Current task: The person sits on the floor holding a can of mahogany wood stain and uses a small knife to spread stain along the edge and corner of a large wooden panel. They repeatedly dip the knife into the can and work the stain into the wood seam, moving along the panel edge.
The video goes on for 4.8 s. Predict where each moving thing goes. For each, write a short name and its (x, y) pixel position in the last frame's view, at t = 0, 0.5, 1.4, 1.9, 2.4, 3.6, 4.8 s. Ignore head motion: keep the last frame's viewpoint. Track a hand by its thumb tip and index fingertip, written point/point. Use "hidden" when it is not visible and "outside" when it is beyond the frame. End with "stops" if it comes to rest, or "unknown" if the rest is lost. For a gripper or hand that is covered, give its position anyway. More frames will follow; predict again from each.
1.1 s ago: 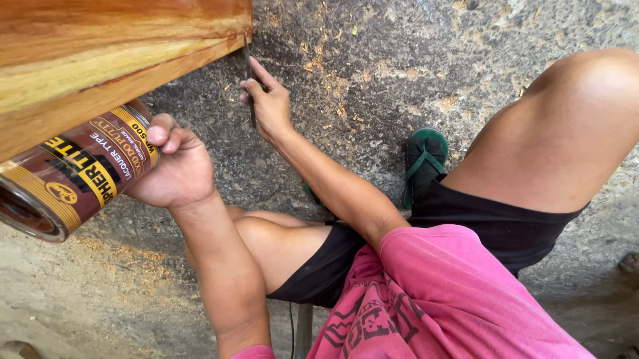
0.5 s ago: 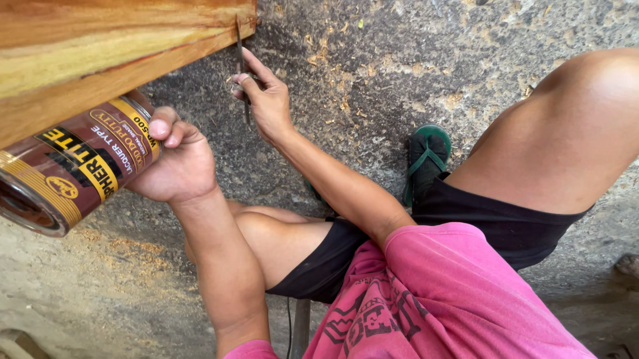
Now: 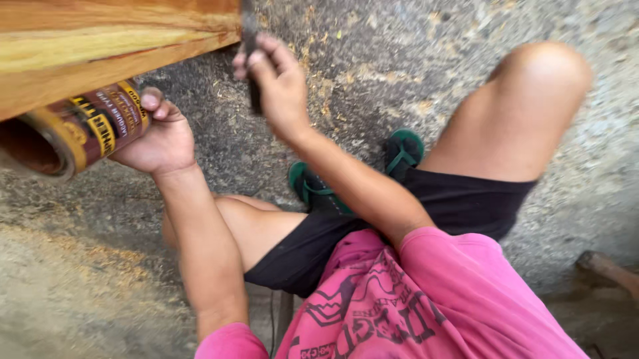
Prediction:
brown and yellow wood putty can: (76, 130) (212, 142) (303, 126) (300, 132) (3, 297) (3, 197) (5, 212)
small black-handled knife: (252, 55) (350, 78) (358, 117) (407, 102) outside (214, 78) (237, 88)
left hand: (83, 129)/(111, 90) (171, 143)/(188, 98) (250, 140)/(262, 95) (241, 159)/(255, 110) (22, 290)/(28, 198) outside outside
right hand: (251, 52)/(246, 32) (404, 75)/(370, 63) (387, 128)/(381, 111) (443, 108)/(414, 89) (329, 13)/outside (200, 62)/(212, 39) (232, 74)/(228, 57)

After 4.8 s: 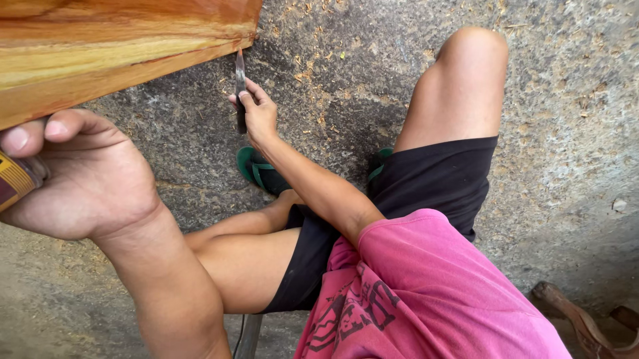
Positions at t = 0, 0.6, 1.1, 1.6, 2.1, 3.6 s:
brown and yellow wood putty can: (17, 177) (22, 178) (18, 178) (15, 181) (15, 183) (8, 188)
left hand: outside/(16, 154) outside/(15, 153) outside/(15, 154) outside/(12, 157) outside/(8, 159) outside

